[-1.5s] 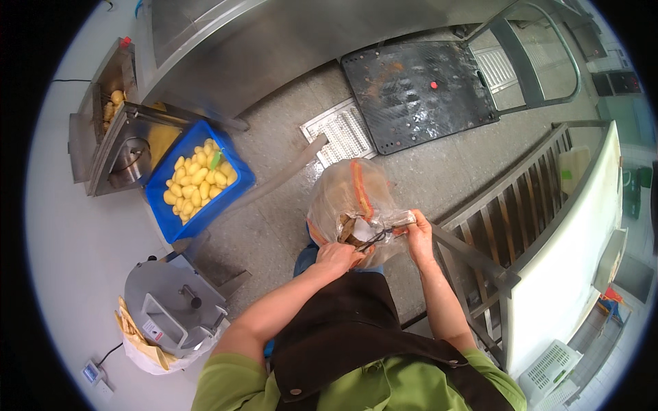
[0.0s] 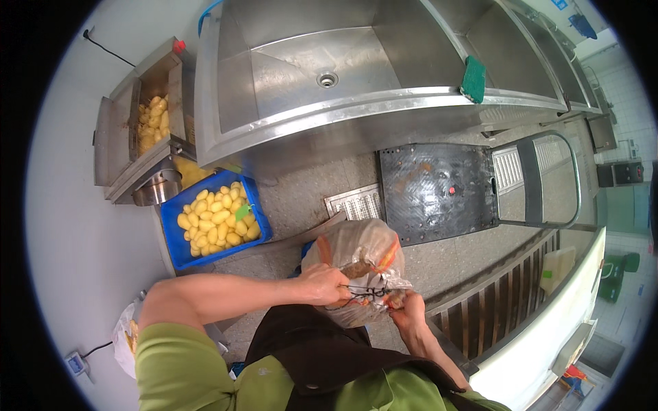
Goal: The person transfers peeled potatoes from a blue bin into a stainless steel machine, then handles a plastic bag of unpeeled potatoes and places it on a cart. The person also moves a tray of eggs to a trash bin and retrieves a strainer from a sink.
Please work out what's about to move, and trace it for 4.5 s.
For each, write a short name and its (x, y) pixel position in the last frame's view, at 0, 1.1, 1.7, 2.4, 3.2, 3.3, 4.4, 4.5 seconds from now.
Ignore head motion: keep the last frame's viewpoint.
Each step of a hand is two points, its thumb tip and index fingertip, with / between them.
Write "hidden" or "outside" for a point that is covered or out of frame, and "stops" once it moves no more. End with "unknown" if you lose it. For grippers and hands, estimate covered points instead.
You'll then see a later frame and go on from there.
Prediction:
clear plastic bag of unpeeled potatoes: (357, 265) (313, 187) (330, 200) (321, 190) stops
black string and white paper bundle: (370, 291) (331, 178) (341, 201) stops
black platform cart with metal handle: (444, 191) (444, 191) (444, 191) (444, 191) (478, 191) (479, 191) (492, 194) (490, 194)
left hand: (350, 296)/(342, 294) (307, 196)/(295, 175) (345, 210)/(342, 196) (497, 238)/(503, 227) (572, 213)/(565, 208) (573, 212)/(567, 206) (575, 188)/(571, 184) (576, 186)/(570, 181)
right hand: (400, 290)/(395, 286) (337, 185)/(339, 172) (437, 317)/(432, 320) (522, 322)/(516, 325) (593, 299)/(591, 297) (593, 298)/(591, 296) (602, 269)/(601, 274) (602, 268)/(601, 273)

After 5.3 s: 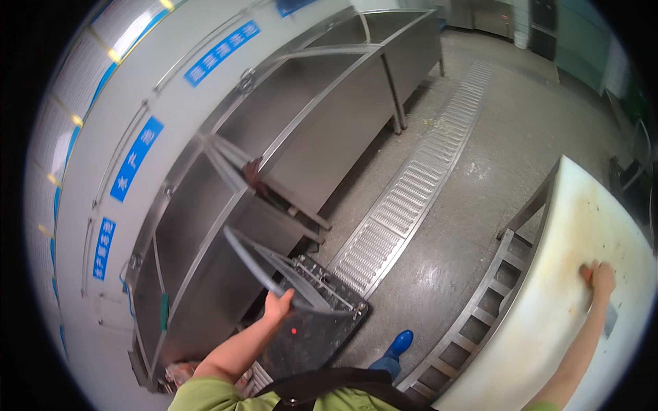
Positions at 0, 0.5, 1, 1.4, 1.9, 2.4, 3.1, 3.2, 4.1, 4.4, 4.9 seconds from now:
cleaver with wooden handle: (602, 302) (556, 362) (397, 323) (202, 344) (177, 385) (172, 377) (171, 385) (175, 389) (185, 379) (191, 378) (202, 395)
black string and white paper bundle: (172, 384) (172, 384) (172, 384) (172, 384) (172, 384) (178, 380) (158, 380) (151, 379) (175, 383) (185, 381) (162, 379)
left hand: (294, 290)/(289, 295) (266, 366)/(264, 358) outside outside (188, 404)/(188, 403) (185, 380)/(183, 376) (164, 378)/(166, 379) (155, 377)/(158, 378) (187, 385)/(189, 382) (194, 384)/(187, 376) (166, 380)/(166, 378)
right hand: (598, 261)/(602, 270) (543, 372)/(555, 371) (402, 303)/(406, 311) (225, 344)/(227, 339) (193, 386)/(195, 386) (184, 380)/(186, 380) (182, 388)/(185, 386) (185, 392)/(188, 391) (196, 383)/(199, 385) (202, 383)/(205, 386) (213, 402)/(216, 406)

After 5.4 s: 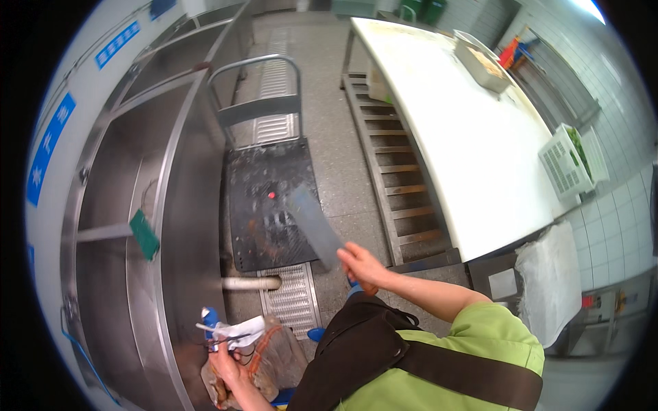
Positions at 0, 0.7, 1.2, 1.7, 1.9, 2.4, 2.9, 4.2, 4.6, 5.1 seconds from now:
black string and white paper bundle: (233, 333) (312, 259) (297, 355) outside outside outside outside outside outside outside
left hand: (220, 335)/(220, 331) (309, 260)/(296, 259) (297, 355)/(287, 357) outside outside outside outside outside outside outside
right hand: (343, 249)/(345, 251) (454, 145)/(454, 138) (312, 284)/(312, 282) (254, 398)/(251, 396) (239, 383)/(237, 380) (224, 372)/(213, 363) (223, 377)/(206, 369) (221, 374)/(223, 360) (221, 374)/(220, 362) (215, 374)/(220, 362)

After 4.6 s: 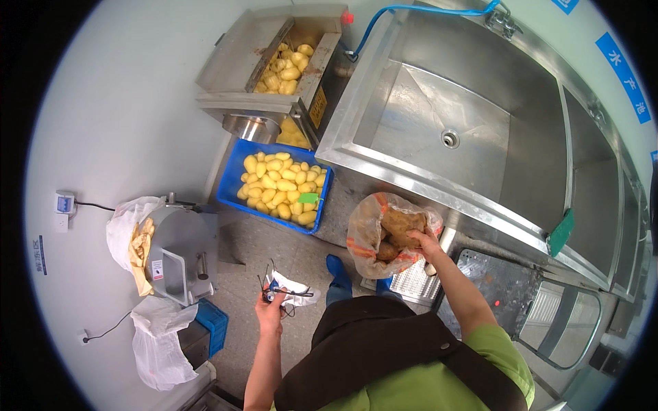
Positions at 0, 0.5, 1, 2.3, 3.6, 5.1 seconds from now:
clear plastic bag of unpeeled potatoes: (391, 235) (391, 235) (397, 234) (344, 249) stops
black string and white paper bundle: (287, 291) (292, 291) (295, 292) (284, 308) (360, 376) outside
left hand: (285, 292)/(275, 286) (290, 292)/(280, 284) (293, 294)/(281, 286) (280, 311)/(272, 299) (356, 376)/(356, 367) outside
right hand: (409, 232)/(414, 225) (409, 218)/(411, 220) (417, 239)/(429, 232) (382, 246)/(387, 225) outside outside

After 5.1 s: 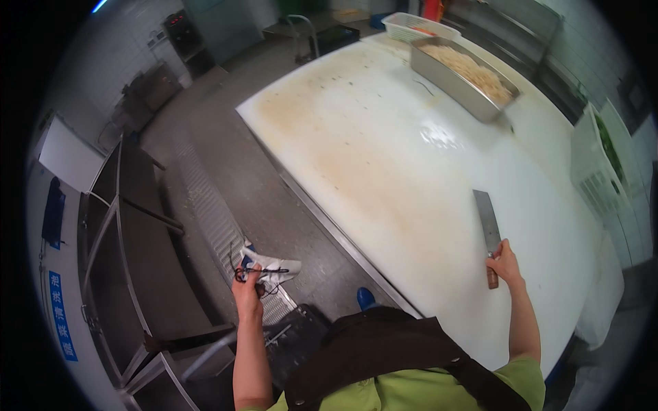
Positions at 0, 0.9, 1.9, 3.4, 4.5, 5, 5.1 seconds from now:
cleaver with wooden handle: (488, 232) (359, 107) (297, 60) hidden hidden hidden hidden
black string and white paper bundle: (267, 270) (188, 152) (199, 68) (246, 10) outside hidden hidden
left hand: (256, 270)/(249, 263) (182, 154)/(181, 155) (195, 68)/(195, 70) (243, 10)/(244, 11) outside outside outside
right hand: (490, 259)/(500, 249) (372, 104)/(378, 109) (266, 99)/(266, 102) (288, 13)/(289, 15) outside (321, 1)/(321, 3) (325, 1)/(325, 3)

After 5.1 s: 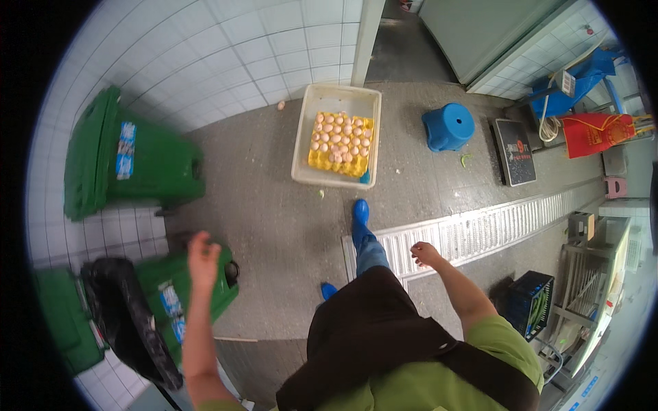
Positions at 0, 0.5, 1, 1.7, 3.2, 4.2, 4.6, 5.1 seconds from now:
yellow egg tray with eggshells: (340, 144) (340, 144) (341, 149) (329, 124) hidden hidden hidden (273, 167)
white plastic basket with scraps: (337, 137) (337, 137) (337, 137) (337, 137) (337, 137) (390, 126) (380, 122) (333, 73)
left hand: (216, 248)/(207, 236) (300, 145)/(299, 153) (309, 147)/(315, 153) (295, 134)/(304, 132) (260, 186)/(248, 183) (363, 139)/(358, 139) (364, 161)/(360, 164) (362, 142)/(354, 143)
right hand: (412, 251)/(411, 252) (377, 159)/(372, 165) (368, 155)/(360, 157) (355, 119)/(355, 123) (367, 162)/(368, 163) (416, 146)/(420, 146) (419, 117)/(419, 115) (394, 30)/(387, 22)

